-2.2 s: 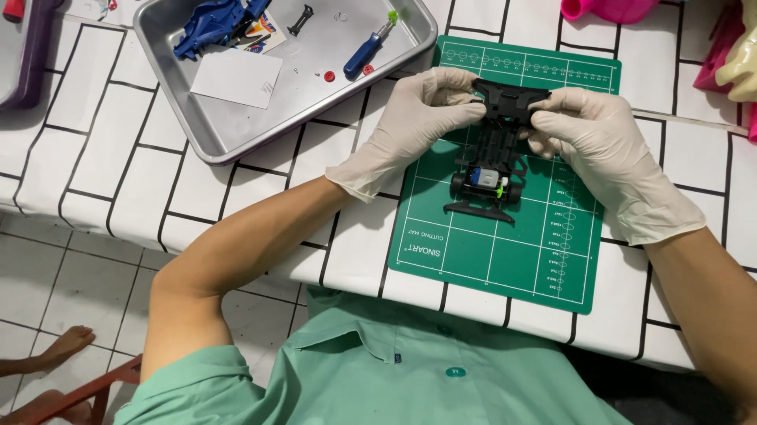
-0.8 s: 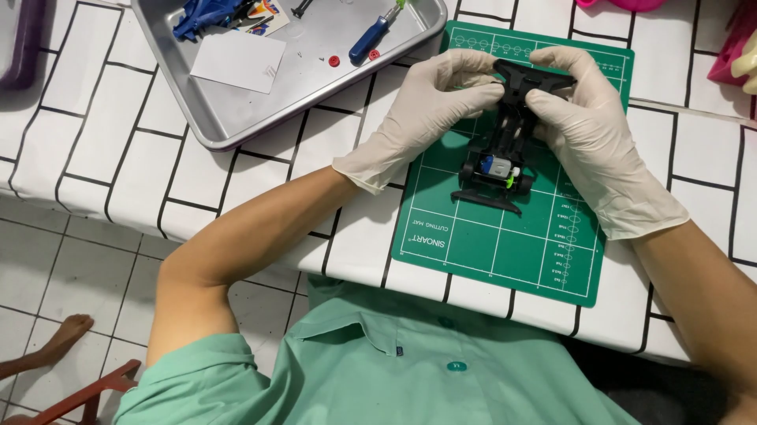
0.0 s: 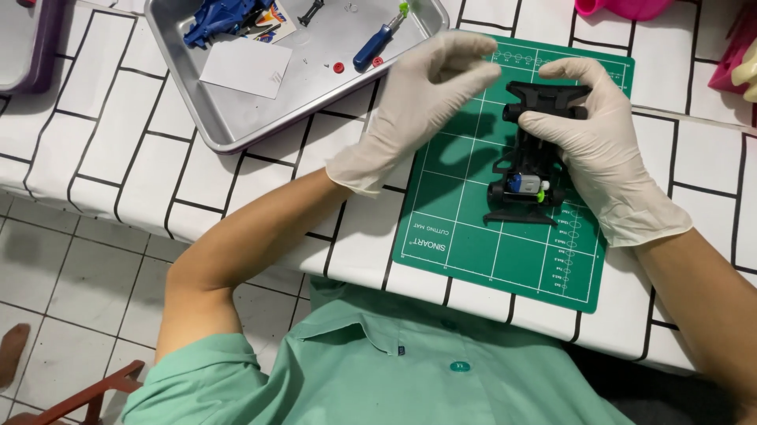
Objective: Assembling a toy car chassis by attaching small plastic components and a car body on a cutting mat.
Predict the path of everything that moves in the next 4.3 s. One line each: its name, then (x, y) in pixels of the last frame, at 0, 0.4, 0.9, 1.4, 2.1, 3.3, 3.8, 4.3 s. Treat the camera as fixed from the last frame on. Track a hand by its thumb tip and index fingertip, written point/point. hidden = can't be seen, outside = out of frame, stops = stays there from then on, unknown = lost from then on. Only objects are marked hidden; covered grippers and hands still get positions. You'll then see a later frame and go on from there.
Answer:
left hand: (495, 73)/(491, 45) (379, 56)/(335, 15) (393, 21)/outside (434, 23)/outside (493, 114)/(503, 90) (496, 124)/(500, 103) stops
right hand: (519, 121)/(545, 74) (525, 122)/(549, 67) (528, 123)/(553, 71) (527, 113)/(554, 67) (521, 108)/(551, 59) (508, 122)/(537, 72) (506, 121)/(536, 76) (505, 121)/(537, 79)

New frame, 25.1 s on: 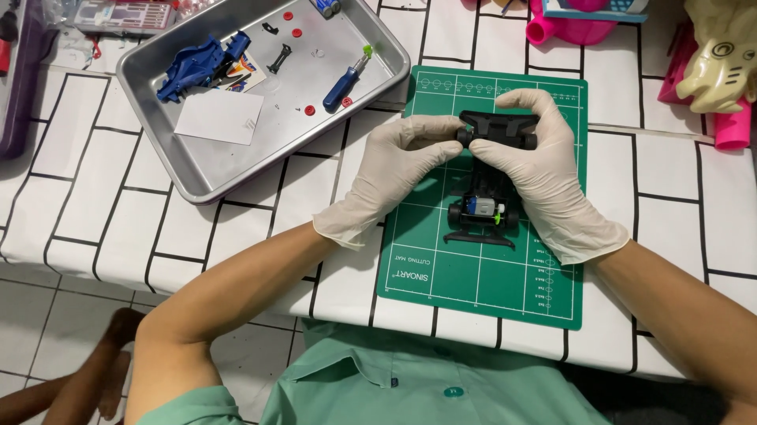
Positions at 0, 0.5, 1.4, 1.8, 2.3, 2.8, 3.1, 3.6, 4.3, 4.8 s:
left hand: (465, 145)/(461, 117) (463, 150)/(457, 124) (464, 150)/(463, 131) (462, 154)/(461, 134) (459, 155)/(458, 134) (461, 157)/(457, 136) (462, 158)/(458, 137) stops

